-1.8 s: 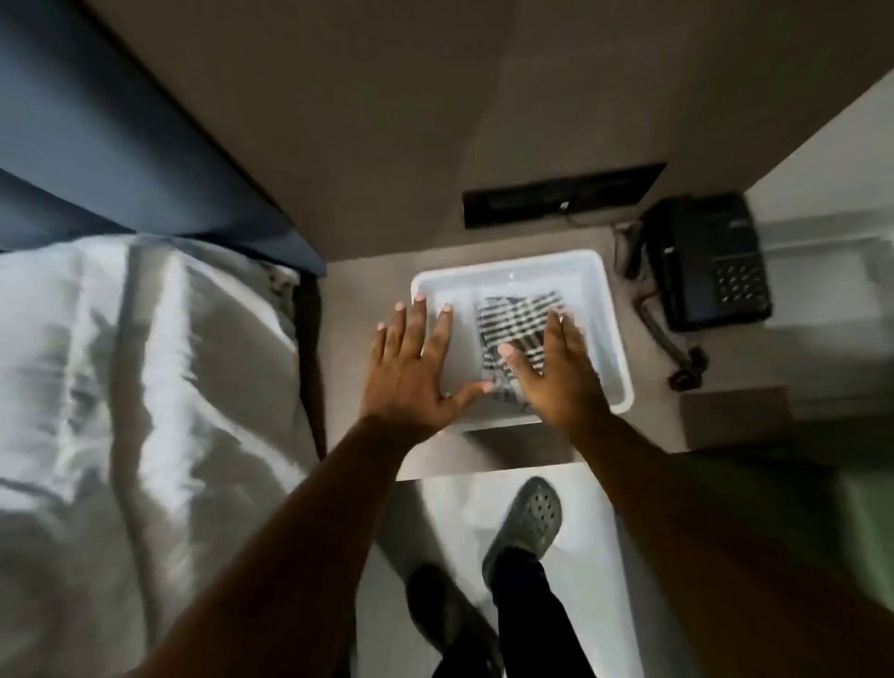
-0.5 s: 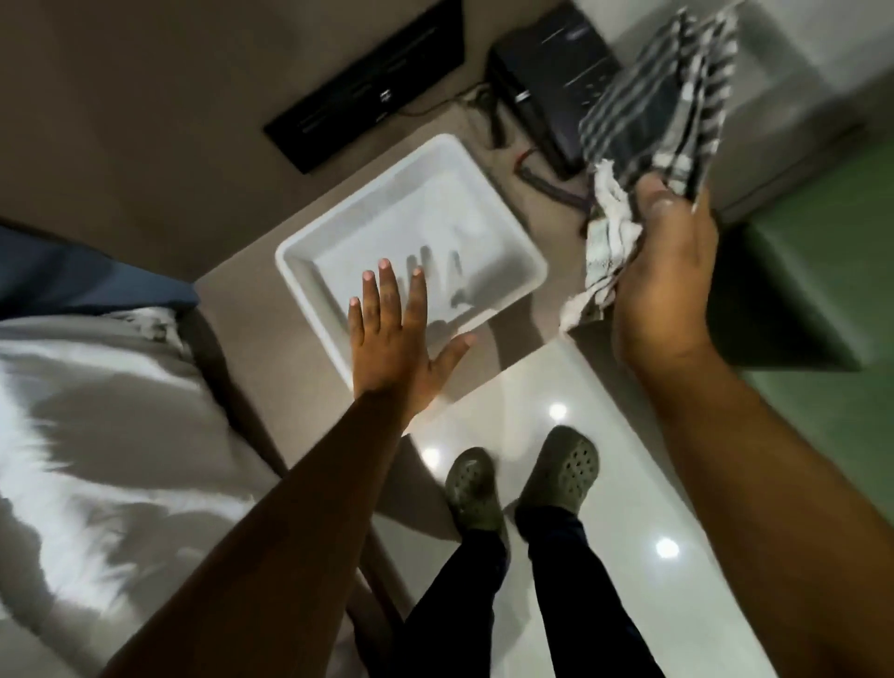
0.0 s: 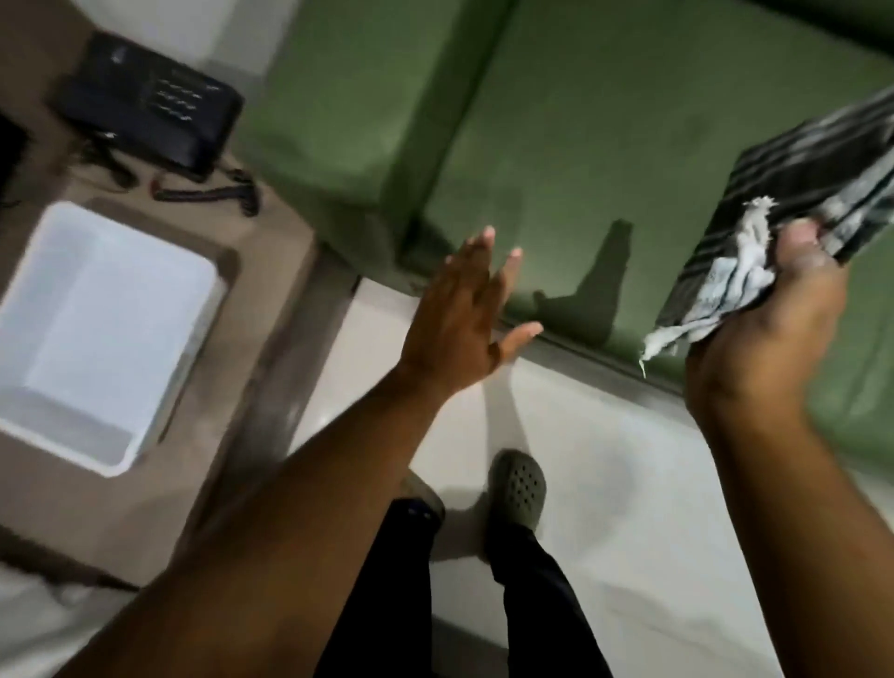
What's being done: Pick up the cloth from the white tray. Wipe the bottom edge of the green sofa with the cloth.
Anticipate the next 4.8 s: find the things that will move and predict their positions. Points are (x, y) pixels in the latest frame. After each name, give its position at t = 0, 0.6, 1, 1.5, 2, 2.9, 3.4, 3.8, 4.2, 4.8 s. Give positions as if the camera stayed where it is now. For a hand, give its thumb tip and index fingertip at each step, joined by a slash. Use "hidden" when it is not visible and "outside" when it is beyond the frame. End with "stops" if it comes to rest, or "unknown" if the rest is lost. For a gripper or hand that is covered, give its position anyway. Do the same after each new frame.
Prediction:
checkered cloth: (768, 217) outside outside outside outside outside outside outside outside (842, 478)
left hand: (535, 324)/(509, 255) (723, 348)/(731, 286) outside outside outside outside outside outside outside outside
right hand: (792, 213)/(784, 191) outside outside outside outside outside outside unknown

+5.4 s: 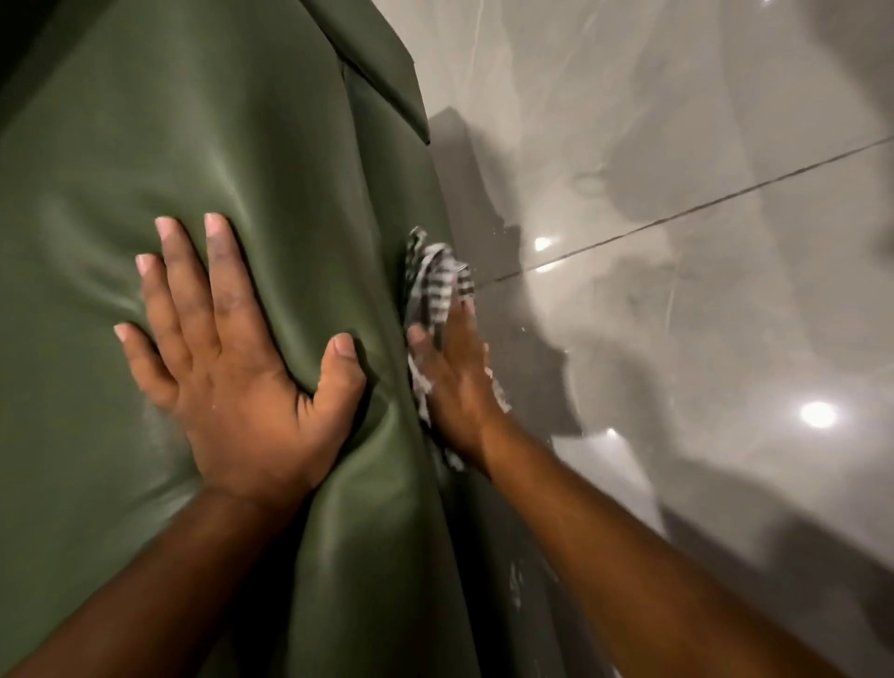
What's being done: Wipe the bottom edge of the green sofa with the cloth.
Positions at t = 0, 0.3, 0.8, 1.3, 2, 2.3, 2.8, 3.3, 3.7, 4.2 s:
checkered cloth: (440, 319) (479, 425) (439, 251) (460, 453) (555, 611) (515, 555) (549, 578) outside (524, 539) (548, 593)
left hand: (341, 327)/(197, 225) (344, 331)/(201, 221) (344, 325)/(204, 226) (339, 528)/(242, 403) outside/(258, 526) outside/(259, 533) outside/(235, 535) (377, 666)/(208, 569) (378, 661)/(211, 562) (383, 641)/(219, 555)
right hand: (413, 320)/(445, 270) (456, 434)/(489, 381) (412, 241)/(441, 234) (444, 489)/(469, 413) (537, 622)/(536, 591) (492, 567)/(486, 513) (527, 591)/(512, 551) outside/(543, 614) (501, 552)/(511, 497) (520, 607)/(521, 569)

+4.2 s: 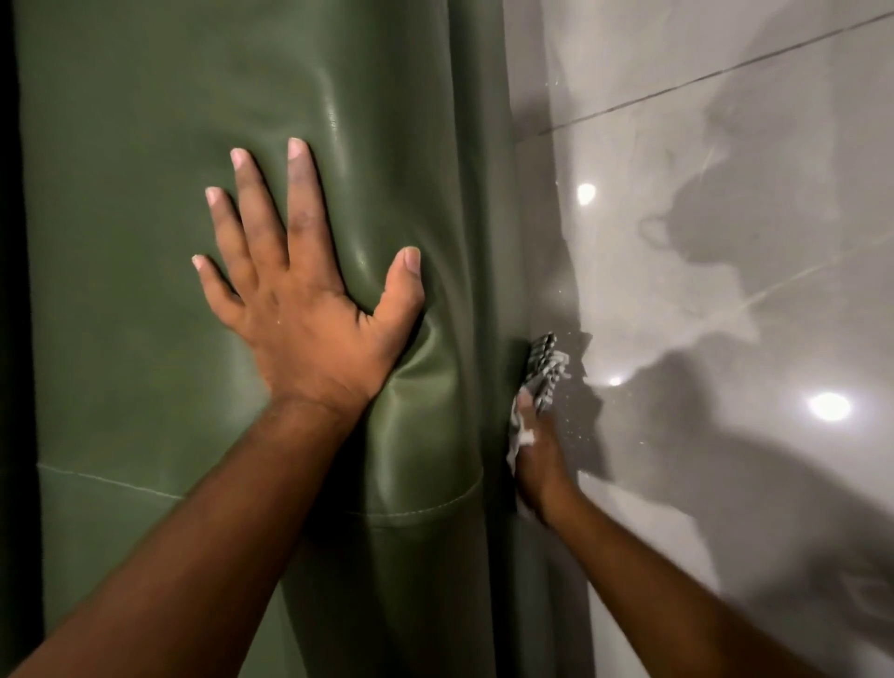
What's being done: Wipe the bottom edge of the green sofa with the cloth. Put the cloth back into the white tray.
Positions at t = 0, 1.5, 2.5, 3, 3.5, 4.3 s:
checkered cloth: (536, 391) (506, 409) hidden hidden hidden outside
left hand: (408, 242)/(284, 149) (418, 370)/(312, 283) unknown
right hand: (510, 389)/(515, 379) (480, 432)/(510, 377) unknown

